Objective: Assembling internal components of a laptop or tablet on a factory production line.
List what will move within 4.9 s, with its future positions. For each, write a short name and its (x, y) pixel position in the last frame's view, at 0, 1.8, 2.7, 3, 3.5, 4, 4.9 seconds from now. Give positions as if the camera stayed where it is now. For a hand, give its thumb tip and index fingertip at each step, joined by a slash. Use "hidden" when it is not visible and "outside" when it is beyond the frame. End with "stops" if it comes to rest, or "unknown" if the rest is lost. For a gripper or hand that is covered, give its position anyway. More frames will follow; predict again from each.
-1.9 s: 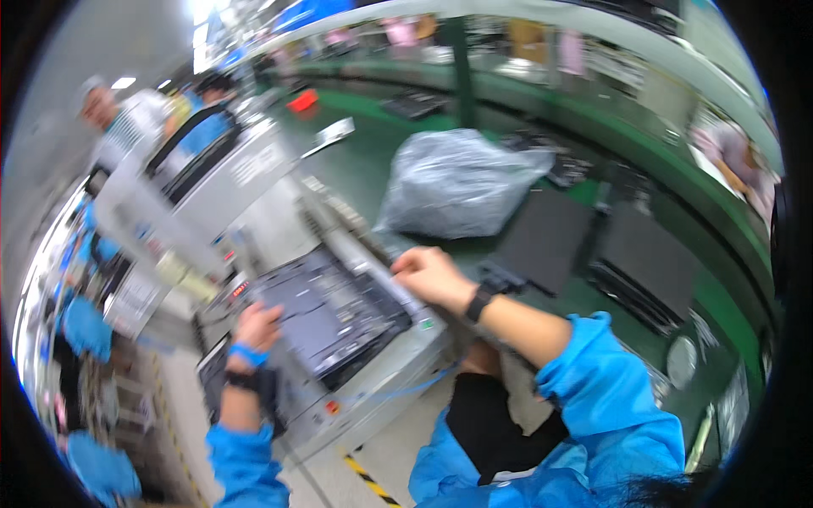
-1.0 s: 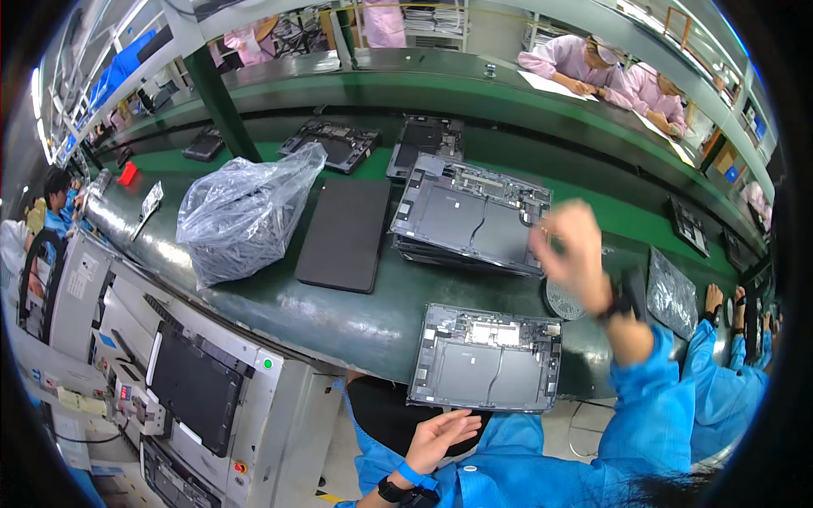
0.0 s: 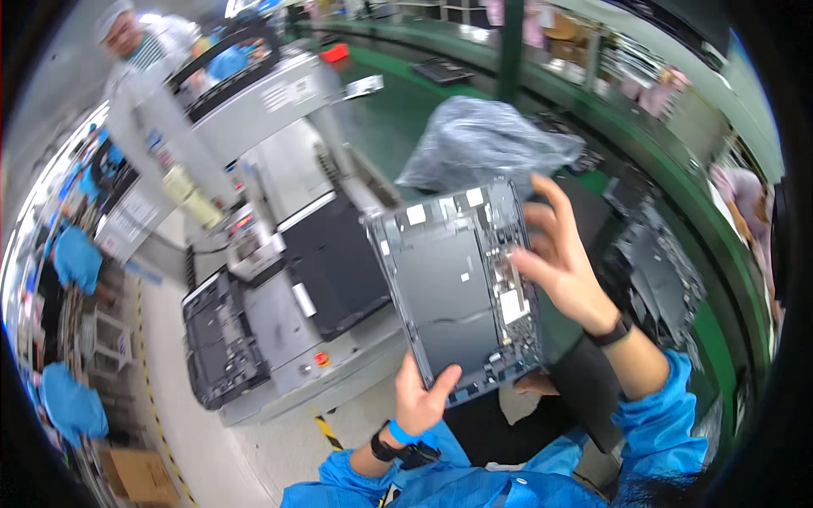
open gray laptop chassis: (455, 292) (340, 266) (336, 264) (344, 262) (334, 264) (346, 264) (346, 264)
left hand: (457, 368)/(439, 336) (332, 244)/(304, 221) (347, 280)/(324, 239) (347, 260)/(334, 227) (355, 252)/(339, 226) (361, 348)/(337, 309) (637, 304)/(637, 314)
right hand: (514, 257)/(526, 193) (327, 224)/(327, 199) (355, 263)/(350, 232) (364, 267)/(356, 239) (381, 300)/(380, 277) (396, 321)/(382, 290) (677, 317)/(680, 312)

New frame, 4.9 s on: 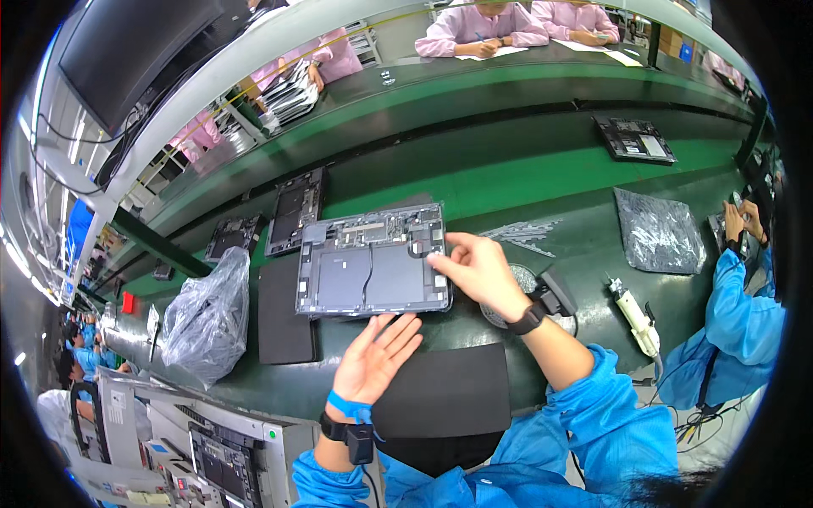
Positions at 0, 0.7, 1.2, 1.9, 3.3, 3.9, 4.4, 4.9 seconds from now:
open gray laptop chassis: (372, 262) (365, 285) (381, 407) (402, 436) (406, 436) (403, 442) stops
left hand: (371, 322)/(395, 314) (394, 328)/(371, 310) (353, 449)/(342, 419) (390, 490)/(384, 456) (382, 492)/(392, 459) (381, 494)/(395, 464) (390, 495)/(407, 467) (400, 498)/(421, 473)
right hand: (439, 265)/(450, 244) (431, 319)/(442, 271) (440, 376)/(442, 323) (492, 376)/(465, 349) (495, 372)/(473, 346) (491, 380)/(469, 353) (503, 363)/(474, 343) (506, 361)/(480, 342)

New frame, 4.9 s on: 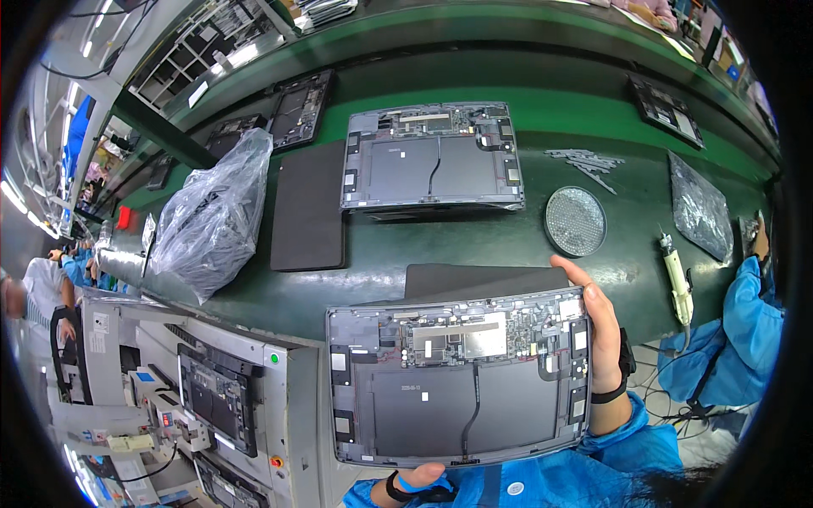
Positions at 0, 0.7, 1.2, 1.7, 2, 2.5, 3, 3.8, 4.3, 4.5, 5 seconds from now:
open gray laptop chassis: (460, 378) (469, 379) (465, 340) (499, 233) (468, 250) (474, 261) (490, 254) (470, 350) (488, 328) stops
cream electric screwdriver: (676, 282) (676, 282) (676, 282) (676, 282) (676, 282) (676, 282) (676, 282) (676, 282) (676, 282) (676, 282) (700, 252)
left hand: (424, 446)/(444, 415) (422, 454)/(444, 428) (464, 427)/(462, 395) (305, 450)/(281, 454) (297, 451)/(284, 452) (295, 462)/(271, 464) (305, 469)/(291, 472) (407, 379)/(390, 336) (429, 352)/(406, 314) (436, 354)/(414, 315) (441, 356)/(412, 322)
right hand: (592, 283)/(554, 261) (597, 270)/(559, 264) (575, 302)/(557, 238) (491, 289)/(490, 229) (413, 383)/(404, 348) (420, 372)/(411, 332) (561, 224)/(554, 173) (549, 312)/(542, 236) (695, 340)/(691, 337) (703, 341)/(701, 335) (731, 239)/(722, 215)

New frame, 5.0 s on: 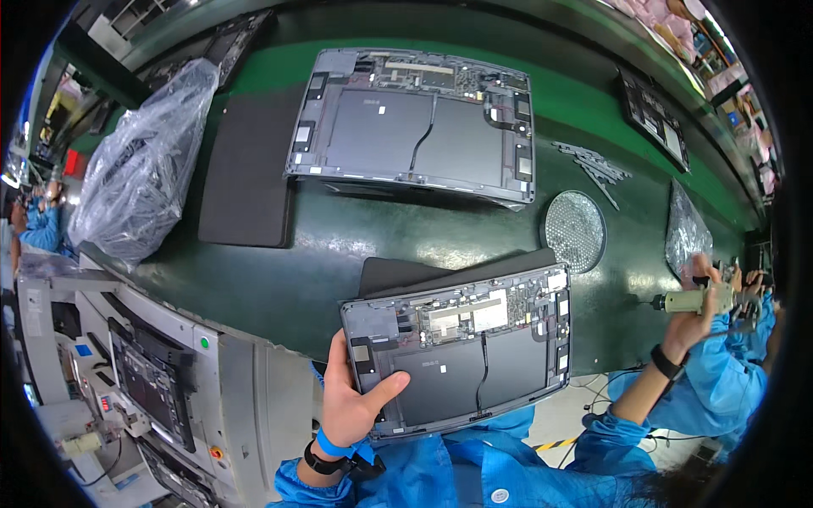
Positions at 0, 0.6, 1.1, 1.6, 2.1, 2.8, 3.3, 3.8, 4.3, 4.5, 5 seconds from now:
open gray laptop chassis: (460, 351) (457, 356) (453, 354) (450, 354) (448, 356) (450, 356) (451, 356) (451, 358) (448, 357) (444, 358) (441, 358)
cream electric screwdriver: (695, 301) (596, 361) (440, 414) (425, 408) (424, 414) (429, 415) (444, 412) (449, 421) (244, 339) (247, 335) (266, 349)
left hand: (406, 375)/(371, 326) (416, 378)/(379, 321) (422, 383)/(382, 322) stops
right hand: (723, 296)/(718, 268) (716, 365)/(687, 262) (488, 477)/(492, 412) (466, 466)/(470, 408) (453, 476)/(461, 399) (472, 485)/(460, 402) (470, 471)/(460, 400) (479, 474)/(461, 379) (640, 466)/(585, 204) (457, 498)/(345, 315) (405, 490)/(350, 340)

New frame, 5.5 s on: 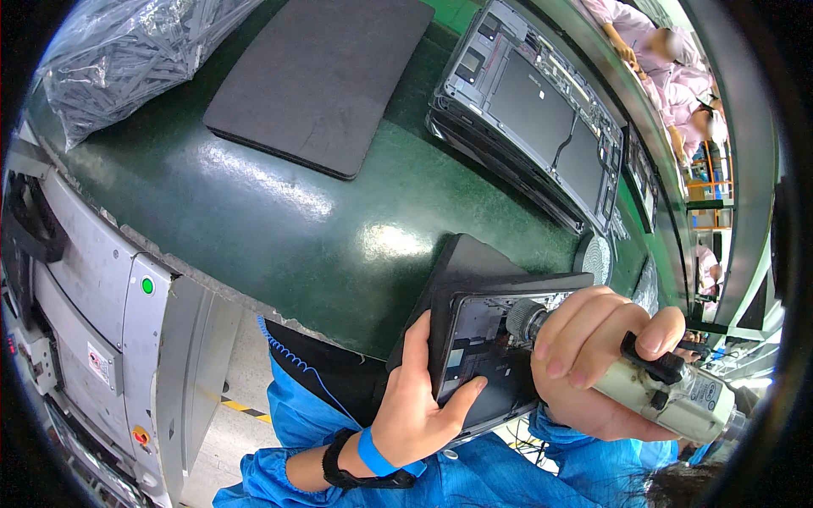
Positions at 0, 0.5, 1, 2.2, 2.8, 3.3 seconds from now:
cream electric screwdriver: (631, 373) (622, 367) (629, 347) (662, 365) (614, 366) (673, 352)
left hand: (481, 384)/(440, 309) (478, 383)/(437, 307) (480, 386)/(439, 308) (465, 385)/(425, 309) (456, 387)/(412, 314) (459, 392)/(408, 324)
right hand: (670, 443)/(652, 343) (663, 444)/(623, 352) (687, 421)/(627, 317) (694, 370)/(683, 339) (635, 359)/(627, 345) (688, 382)/(690, 310)

